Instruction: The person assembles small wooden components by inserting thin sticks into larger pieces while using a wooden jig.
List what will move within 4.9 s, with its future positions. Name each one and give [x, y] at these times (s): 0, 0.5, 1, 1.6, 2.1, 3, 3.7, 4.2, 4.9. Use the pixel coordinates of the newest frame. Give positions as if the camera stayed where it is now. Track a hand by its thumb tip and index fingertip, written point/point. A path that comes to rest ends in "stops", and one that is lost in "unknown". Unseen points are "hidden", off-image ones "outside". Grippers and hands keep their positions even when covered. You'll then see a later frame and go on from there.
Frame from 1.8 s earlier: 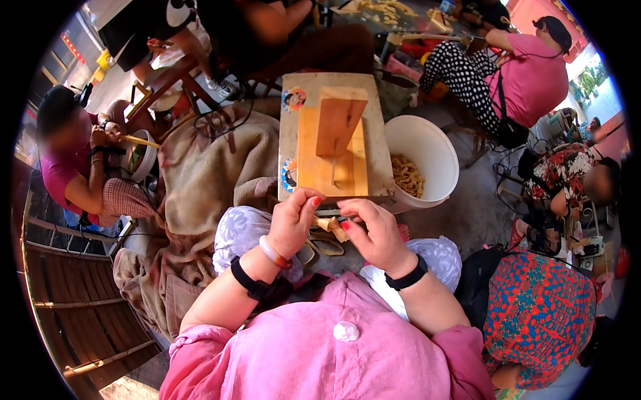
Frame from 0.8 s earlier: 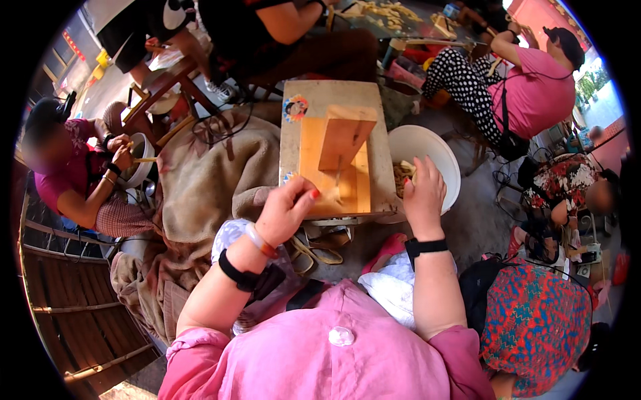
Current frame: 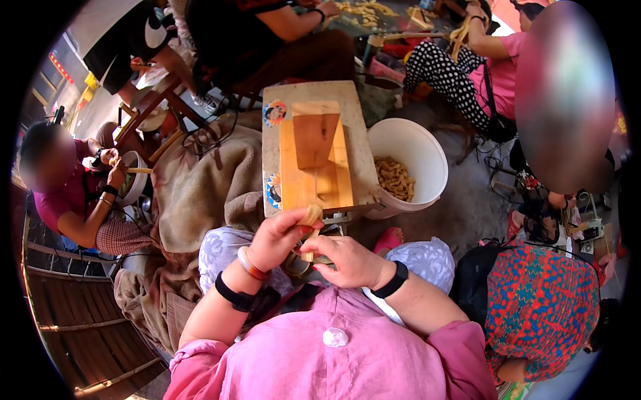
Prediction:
long pale yellow strip: [311, 225] [329, 238] [321, 219] [316, 236] [313, 209] [308, 259] [319, 256] [319, 230] [321, 223]
left hand: [307, 233]/[319, 217] [321, 239]/[325, 224] [318, 224]/[324, 217] [309, 215]/[316, 209] [299, 206]/[301, 210] [314, 241]/[320, 246] [316, 242]/[321, 242] [317, 231]/[317, 223] [314, 227]/[322, 223]
right hand: [317, 259]/[310, 247] [332, 224]/[328, 220] [331, 228]/[333, 220] [327, 234]/[327, 228] [339, 211]/[340, 204] [334, 253]/[324, 242] [326, 239]/[323, 233] [331, 236]/[322, 217] [326, 231]/[332, 234]

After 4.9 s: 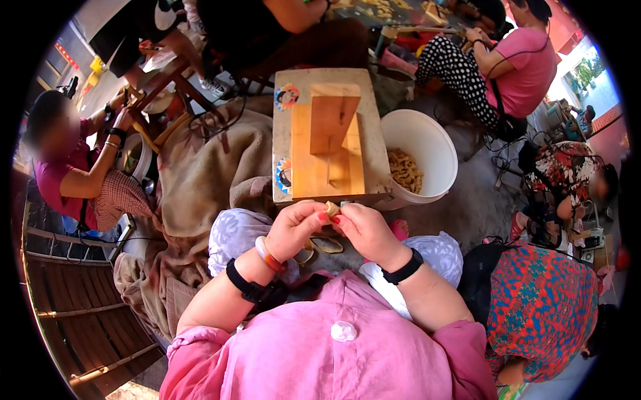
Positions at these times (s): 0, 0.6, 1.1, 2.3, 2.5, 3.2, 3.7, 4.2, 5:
long pale yellow strip: [330, 211] [325, 226] [321, 234] [323, 219] [317, 203] [329, 232] [329, 214] [327, 215] [323, 193]
left hand: [323, 215]/[332, 211] [309, 200]/[314, 195] [316, 207]/[324, 197] [315, 219]/[315, 226] [299, 209]/[302, 215] [326, 235]/[330, 227] [328, 223]/[327, 215] [316, 206]/[321, 205] [305, 186]/[308, 196]
right hand: [336, 220]/[342, 223] [344, 225]/[346, 237] [335, 242]/[338, 238] [342, 221]/[339, 214] [356, 208]/[355, 200] [331, 220]/[331, 214] [346, 216]/[341, 203] [334, 230]/[341, 231] [347, 192]/[347, 185]

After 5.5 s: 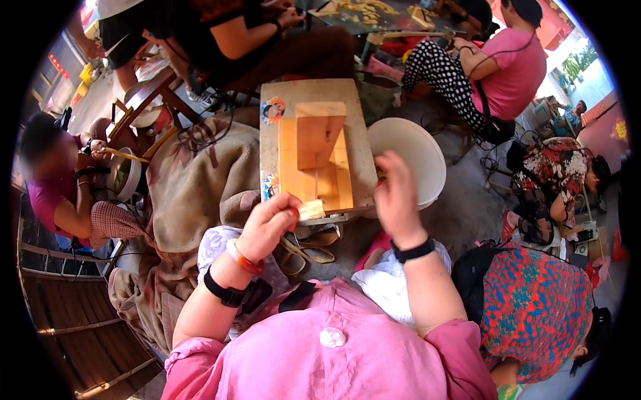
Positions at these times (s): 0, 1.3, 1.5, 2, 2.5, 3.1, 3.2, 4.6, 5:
long pale yellow strip: [311, 210] [326, 233] [319, 224] [310, 240] [311, 237] [296, 187] [295, 193] [323, 243] [327, 234]
small knotted yellow piece: hidden hidden hidden hidden hidden [362, 172] [382, 163] hidden hidden
left hand: [293, 213]/[300, 214] [315, 237]/[322, 225] [316, 234]/[316, 227] [295, 213]/[302, 214] [304, 215]/[309, 211] [290, 181]/[287, 183] [292, 190]/[292, 193] [324, 246]/[326, 233] [318, 236]/[327, 226]
right hand: [375, 188]/[373, 168] [329, 231]/[325, 220] [337, 228]/[337, 217] [328, 244]/[333, 243] [329, 243]/[333, 238] [371, 175]/[369, 170] [384, 174]/[383, 163] [330, 235]/[327, 225] [329, 234]/[325, 221]

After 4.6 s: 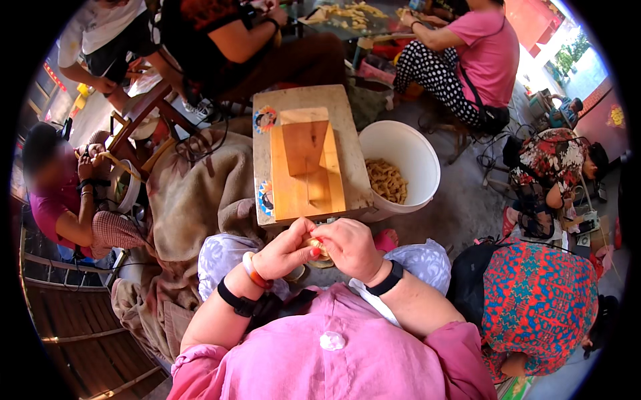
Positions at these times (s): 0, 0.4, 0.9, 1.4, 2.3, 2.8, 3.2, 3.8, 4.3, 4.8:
long pale yellow strip: [317, 246] [321, 237] [309, 228] [317, 227] [312, 212] [300, 194] [280, 198] [274, 208] hidden hidden
small knotted yellow piece: hidden hidden hidden hidden hidden [344, 186] [408, 160] hidden hidden hidden
left hand: [318, 249]/[319, 236] [312, 239]/[320, 229] [309, 237]/[310, 232] [307, 231]/[316, 224] [300, 210]/[299, 208] [292, 189]/[290, 186] [277, 204]/[276, 194] [271, 213]/[274, 206] [249, 213]/[249, 211] [272, 218]/[275, 212]
right hand: [323, 238]/[320, 228] [323, 237]/[319, 225] [325, 236]/[319, 227] [321, 236]/[327, 237] [331, 212]/[330, 206] [348, 183]/[346, 180] [414, 161]/[410, 157] [394, 171]/[393, 171] [388, 191]/[388, 191] [402, 167]/[399, 164]

